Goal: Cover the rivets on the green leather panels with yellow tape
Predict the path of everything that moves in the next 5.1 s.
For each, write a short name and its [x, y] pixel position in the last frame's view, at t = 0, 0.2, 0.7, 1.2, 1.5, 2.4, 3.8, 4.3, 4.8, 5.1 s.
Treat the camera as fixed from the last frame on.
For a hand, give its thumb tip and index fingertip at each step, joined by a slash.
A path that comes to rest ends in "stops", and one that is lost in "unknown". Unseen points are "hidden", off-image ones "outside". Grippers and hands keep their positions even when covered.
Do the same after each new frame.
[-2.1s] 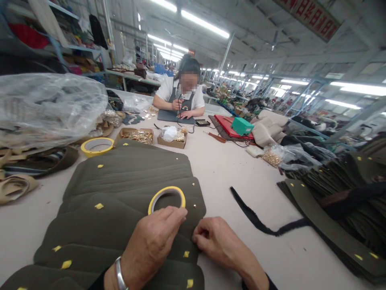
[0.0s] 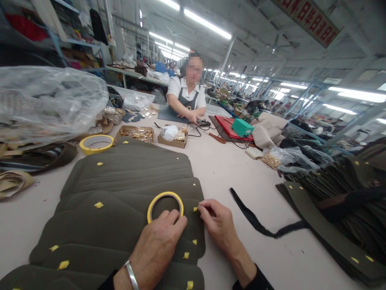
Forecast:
left hand: [173, 228]/[181, 232] [174, 227]/[180, 231] [173, 231]/[180, 236] [185, 227]/[192, 216] [188, 230]/[193, 207] [173, 231]/[181, 235] [179, 221]/[181, 229] [181, 226]/[192, 206] [181, 228]/[186, 229] [179, 226]/[182, 233]
right hand: [200, 208]/[197, 208] [196, 210]/[192, 213] [201, 206]/[198, 198] [203, 217]/[197, 216] [195, 228]/[188, 221] [202, 214]/[200, 218] [198, 224]/[193, 229] [194, 226]/[185, 220] [194, 228]/[186, 231] [188, 223]/[185, 227]

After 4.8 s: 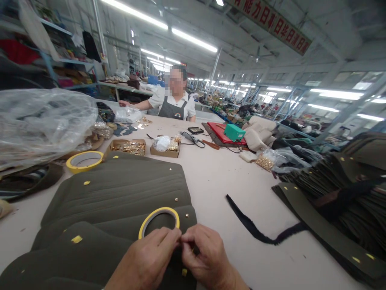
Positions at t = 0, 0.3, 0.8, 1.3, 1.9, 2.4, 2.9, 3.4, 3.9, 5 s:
yellow tape roll: [159, 226] [155, 225] [164, 228] [159, 222] [159, 222] [158, 223] [152, 228] [151, 230] [149, 223] [154, 226]
left hand: [174, 245]/[180, 246] [171, 243]/[176, 251] [175, 248]/[182, 251] [170, 241]/[176, 245] [171, 241]/[176, 244] [169, 242]/[175, 245] [168, 240]/[170, 247] [166, 243]/[171, 250] [165, 237]/[172, 228] [168, 240]/[179, 211]
right hand: [189, 244]/[180, 248] [182, 238]/[179, 243] [191, 216]/[191, 221] [188, 215]/[186, 221] [187, 217]/[185, 223] [193, 215]/[190, 217] [188, 216]/[184, 219] [191, 212]/[189, 204] [196, 217]/[193, 220] [185, 237]/[178, 229]

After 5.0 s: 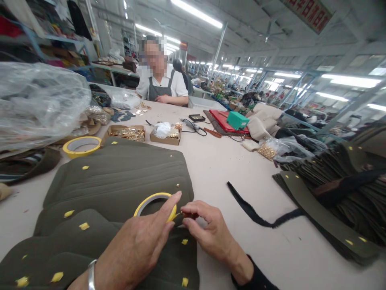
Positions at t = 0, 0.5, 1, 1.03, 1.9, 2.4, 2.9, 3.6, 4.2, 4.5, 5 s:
yellow tape roll: [155, 210] [157, 211] [155, 212] [155, 212] [147, 207] [146, 212] [152, 208] [154, 209] [153, 208] stops
left hand: [170, 223]/[180, 196] [170, 227]/[181, 217] unknown
right hand: [187, 221]/[180, 213] [186, 225]/[180, 229] [181, 208]/[182, 212] [182, 206]/[184, 210] [183, 211]/[181, 214] [184, 214]/[179, 217] [186, 224]/[182, 230] [184, 221]/[175, 226] [183, 200]/[185, 204] [181, 204]/[179, 208] [184, 201]/[186, 195]

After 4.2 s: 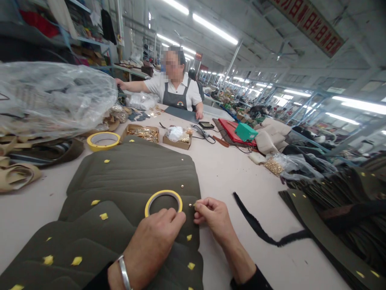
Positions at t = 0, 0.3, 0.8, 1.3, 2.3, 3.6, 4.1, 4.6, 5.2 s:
yellow tape roll: [164, 207] [162, 207] [161, 208] [158, 211] [166, 205] [149, 199] [148, 201] [149, 206] [158, 200]
left hand: [173, 225]/[179, 230] [171, 225]/[178, 229] [170, 224]/[177, 228] [168, 225]/[175, 230] [181, 217]/[188, 203] [158, 213]/[167, 215] [158, 214]/[167, 216] [162, 216]/[170, 220] [175, 212]/[182, 192]
right hand: [193, 204]/[194, 208] [189, 207]/[187, 211] [192, 204]/[195, 200] [190, 206]/[186, 206] [191, 215]/[185, 208] [182, 196]/[177, 200] [186, 198]/[181, 198] [188, 193]/[184, 192] [182, 209]/[174, 210]

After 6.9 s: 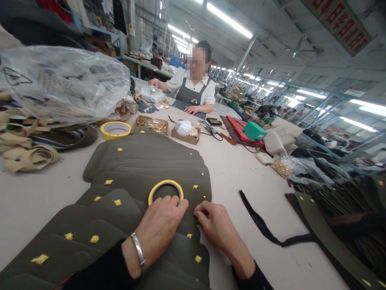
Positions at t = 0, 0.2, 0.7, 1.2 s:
left hand: [175, 211]/[181, 213] [174, 211]/[181, 213] [180, 209]/[184, 214] [178, 204]/[187, 201]
right hand: [198, 211]/[195, 218] [201, 210]/[199, 202] [200, 210]/[195, 217] [205, 191]/[197, 187]

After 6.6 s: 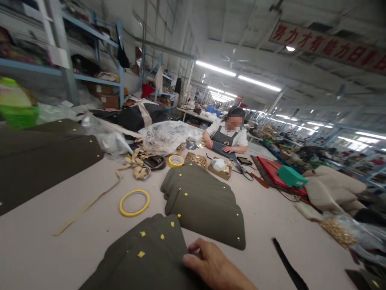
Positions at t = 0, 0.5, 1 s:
stack of green leather panels: [145, 262] [161, 267] [183, 275]

